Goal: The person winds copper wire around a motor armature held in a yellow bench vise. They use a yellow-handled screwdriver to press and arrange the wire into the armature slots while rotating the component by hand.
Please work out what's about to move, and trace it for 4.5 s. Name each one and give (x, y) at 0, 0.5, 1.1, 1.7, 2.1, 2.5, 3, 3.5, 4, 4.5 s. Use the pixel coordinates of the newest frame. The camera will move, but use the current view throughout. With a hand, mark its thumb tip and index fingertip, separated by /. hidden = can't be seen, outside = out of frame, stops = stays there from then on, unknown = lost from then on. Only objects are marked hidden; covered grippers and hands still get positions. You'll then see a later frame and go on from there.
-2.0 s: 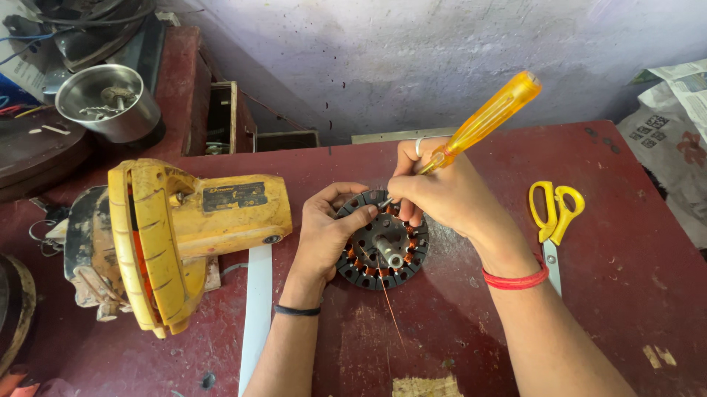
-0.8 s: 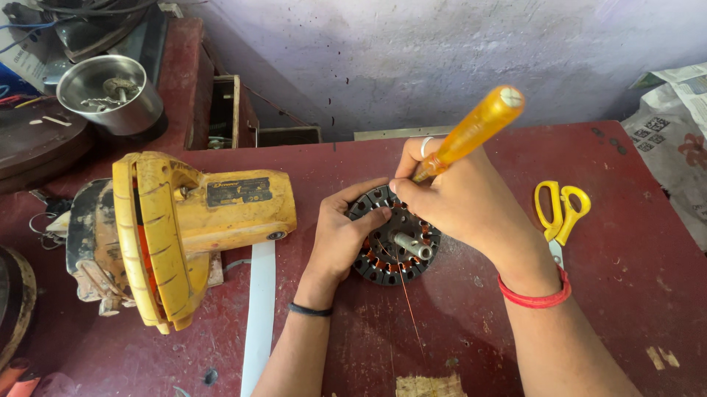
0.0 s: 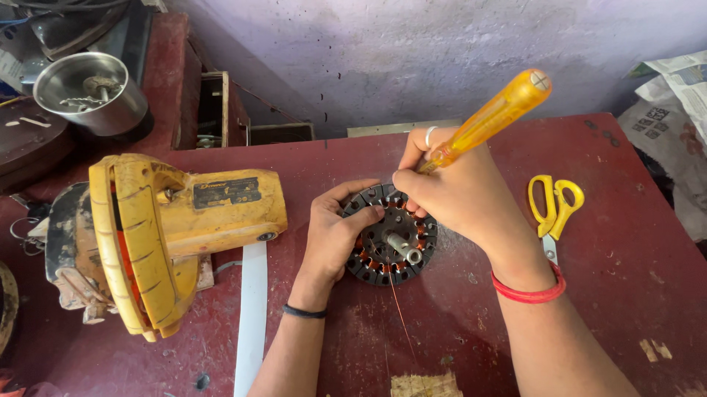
round motor armature with copper coils: (390, 235) (389, 234) (388, 235) (386, 235) (384, 233) (384, 233) (397, 227) (397, 218) (389, 211) (390, 213)
yellow-handled screwdriver: (455, 148) (437, 119) (440, 147) (432, 138) (428, 109) (470, 103) (427, 119) (434, 135) (467, 99) (451, 122)
copper wire strand: (401, 314) (401, 314) (401, 314) (401, 314) (401, 314) (401, 314) (405, 330) (397, 334) (377, 290) (377, 290)
left hand: (381, 212)/(381, 187) (381, 211)/(382, 186) (382, 204)/(380, 180) (383, 206)/(381, 185) (383, 204)/(377, 185) (383, 204)/(379, 186) (393, 204)/(377, 196) (383, 225)/(382, 205) (387, 228)/(372, 196) (393, 224)/(379, 203)
right hand: (399, 174)/(410, 178) (389, 171)/(398, 171) (392, 198)/(392, 201) (388, 192)/(389, 194) (386, 175)/(389, 178) (406, 147)/(402, 151) (420, 139)/(420, 157) (419, 161)/(417, 188) (414, 152)/(407, 177) (397, 174)/(400, 186)

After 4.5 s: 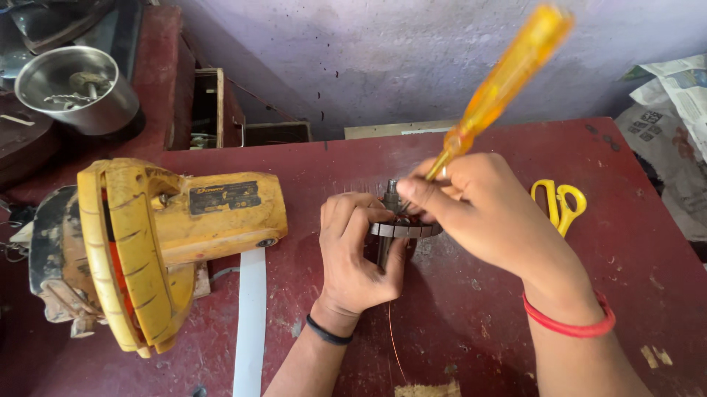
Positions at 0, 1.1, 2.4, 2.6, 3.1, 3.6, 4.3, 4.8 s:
yellow-handled screwdriver: (464, 132) (447, 118) (453, 132) (441, 121) (426, 87) (420, 108) (408, 97) (486, 63)
left hand: (401, 238)/(386, 217) (398, 239)/(390, 217) (392, 230)/(383, 218) stops
right hand: (407, 186)/(409, 197) (402, 181)/(408, 187) (403, 199)/(406, 201) (398, 197)/(403, 197) (398, 159)/(398, 169) (390, 181)/(394, 180) (389, 168)/(396, 177) (429, 152)/(430, 150)

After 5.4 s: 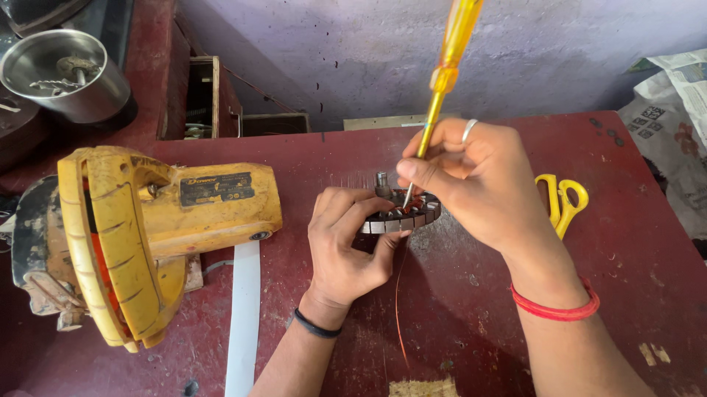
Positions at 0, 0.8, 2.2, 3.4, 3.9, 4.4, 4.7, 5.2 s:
round motor armature with copper coils: (394, 215) (388, 219) (395, 217) (389, 220) (384, 219) (381, 219) (382, 217) (388, 214)
yellow-handled screwdriver: (445, 76) (426, 102) (470, 215) (407, 195) stops
copper wire strand: (398, 309) (398, 309) (398, 309) (400, 323) (430, 286) (435, 283) (443, 288) (439, 286)
left hand: (402, 230)/(387, 208) (402, 227)/(386, 209) (385, 240)/(391, 206) (393, 239)/(389, 216) (385, 245)/(389, 206) (389, 231)/(384, 196) (387, 225)/(384, 197) (388, 241)/(390, 209)
right hand: (405, 168)/(407, 160) (389, 186)/(395, 176) (473, 253)/(489, 255) (416, 327)/(403, 314) (406, 229)/(397, 218) (402, 212)/(395, 206) (408, 205)/(401, 200) (406, 197)/(421, 188)

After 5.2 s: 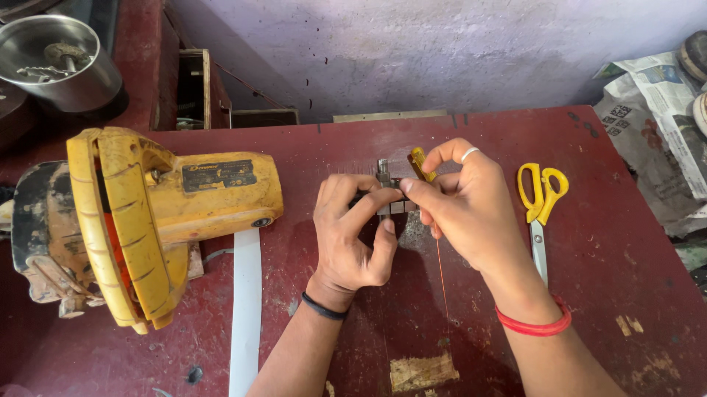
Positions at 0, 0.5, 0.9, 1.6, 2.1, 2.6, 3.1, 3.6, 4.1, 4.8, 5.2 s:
copper wire strand: (441, 270) (433, 282) (442, 287) (422, 321) (381, 288) (385, 310) (379, 333) (391, 261) (447, 282) (430, 280) (428, 279)
left hand: (393, 226)/(395, 195) (388, 220)/(386, 190) (379, 212)/(378, 190) (400, 224)/(389, 192) (405, 215)/(390, 192) (410, 218)/(394, 191) (386, 216)/(392, 193) (402, 218)/(389, 200) (397, 222)/(394, 195) (393, 220)/(391, 189) (395, 223)/(399, 196)
right hand: (408, 185)/(423, 176) (417, 240)/(425, 232) (404, 233)/(424, 248) (402, 268)/(409, 266) (377, 388)/(395, 380) outside (396, 245)/(413, 251) (410, 300)/(423, 308) (424, 210)/(421, 200) (409, 192)/(419, 197) (412, 207)/(419, 198)

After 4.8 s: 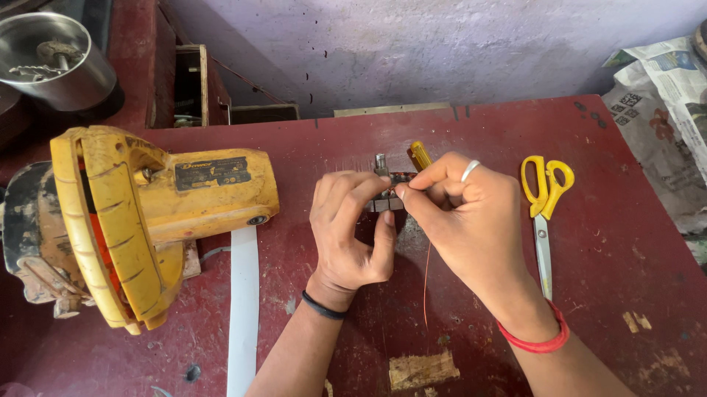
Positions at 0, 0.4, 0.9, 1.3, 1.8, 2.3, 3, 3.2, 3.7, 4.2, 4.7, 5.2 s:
copper wire strand: (426, 276) (425, 275) (412, 291) (399, 238) (384, 275) (385, 306) (406, 293) (414, 337) (415, 304) (420, 326) (425, 284) (422, 279)
left hand: (389, 215)/(385, 183) (391, 218)/(395, 191) (385, 223)/(386, 185) (385, 222)/(383, 187) (381, 220)/(387, 187) (379, 219)/(384, 189) (387, 222)/(384, 181) (394, 218)/(385, 182) (388, 240)/(406, 205) (392, 239)/(394, 235) (407, 231)/(392, 229) (404, 223)/(387, 220)
right hand: (404, 186)/(415, 191) (409, 202)/(415, 193) (405, 236)/(415, 242) (409, 258)/(421, 259) (384, 371)/(391, 364) outside (403, 252)/(418, 253) (404, 303)/(410, 301) (432, 283)/(442, 285) (421, 293)/(444, 296) (423, 196)/(420, 188) (420, 179)/(417, 180)

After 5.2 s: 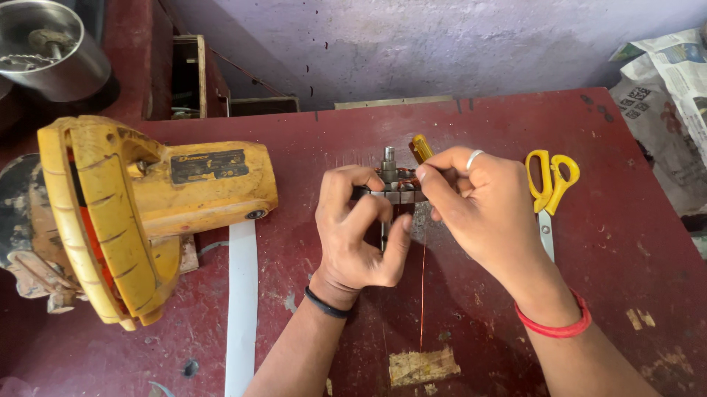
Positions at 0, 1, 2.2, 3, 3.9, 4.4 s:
yellow-handled screwdriver: (421, 150) (421, 150) (421, 150) (421, 150) (575, 4) (462, 68)
copper wire strand: (423, 276) (407, 282) (388, 239) (404, 243) (406, 274) (406, 274)
left hand: (405, 218)/(387, 215) (384, 211)/(386, 179) (375, 197)/(375, 179) (392, 210)/(390, 182) (410, 208)/(390, 184) (407, 203)/(390, 181)
right hand: (421, 173)/(418, 174) (417, 167)/(411, 171) (407, 300)/(425, 297) (453, 276)/(461, 275) (480, 82)/(473, 80) (412, 143)/(427, 136)

